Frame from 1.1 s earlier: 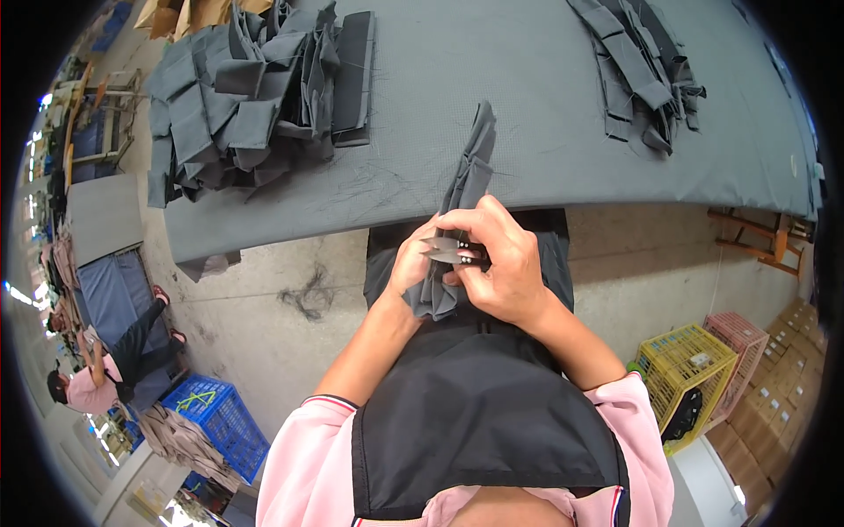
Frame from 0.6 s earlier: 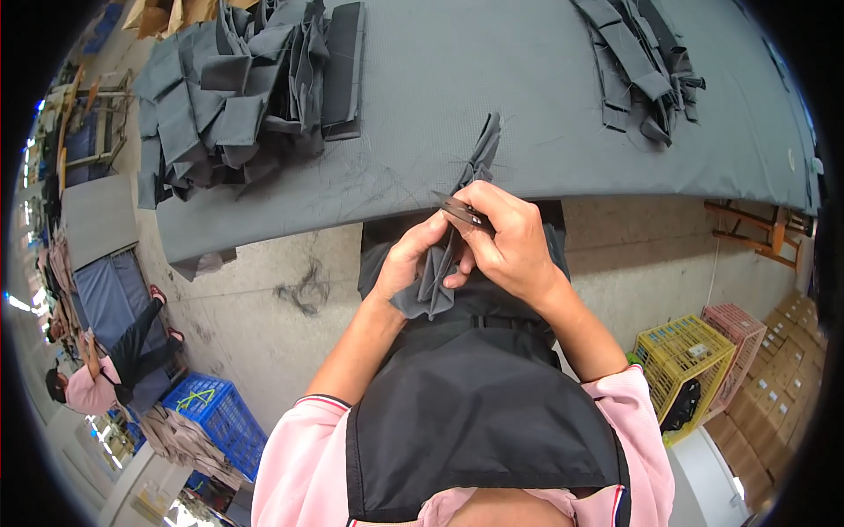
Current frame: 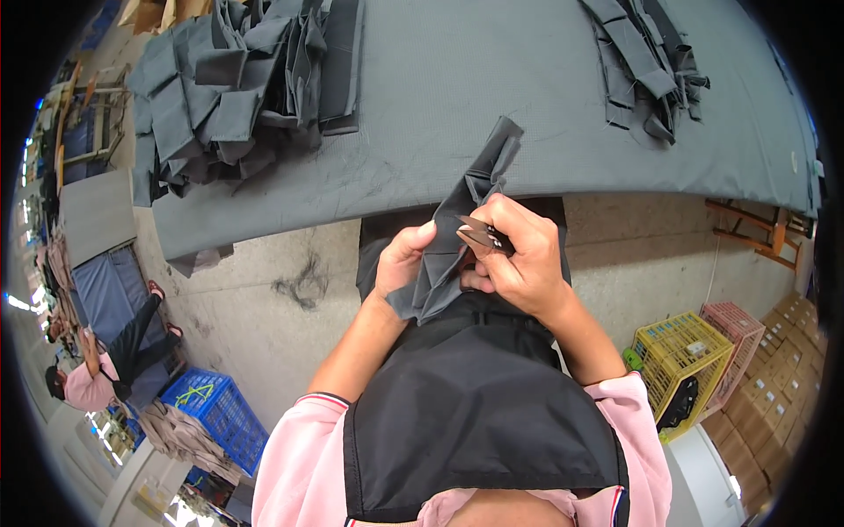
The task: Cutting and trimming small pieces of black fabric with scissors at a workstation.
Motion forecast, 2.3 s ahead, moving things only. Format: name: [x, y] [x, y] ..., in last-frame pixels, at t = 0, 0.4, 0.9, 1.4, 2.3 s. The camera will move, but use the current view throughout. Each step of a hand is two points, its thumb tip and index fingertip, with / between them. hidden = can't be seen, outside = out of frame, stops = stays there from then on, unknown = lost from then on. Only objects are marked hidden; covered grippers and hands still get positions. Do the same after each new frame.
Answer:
dark gray folded fabric strip: [451, 221] [448, 198] [454, 183] [457, 184] [465, 191]
black thread snips: [485, 237] [514, 214] [507, 199] [513, 204] [491, 191]
left hand: [413, 218]/[473, 226] [465, 227]/[432, 170] [460, 235]/[420, 170] [462, 239]/[423, 170] [463, 248]/[435, 175]
right hand: [470, 239]/[474, 225] [497, 222]/[515, 192] [503, 208]/[513, 184] [505, 209]/[516, 188] [488, 197]/[499, 176]

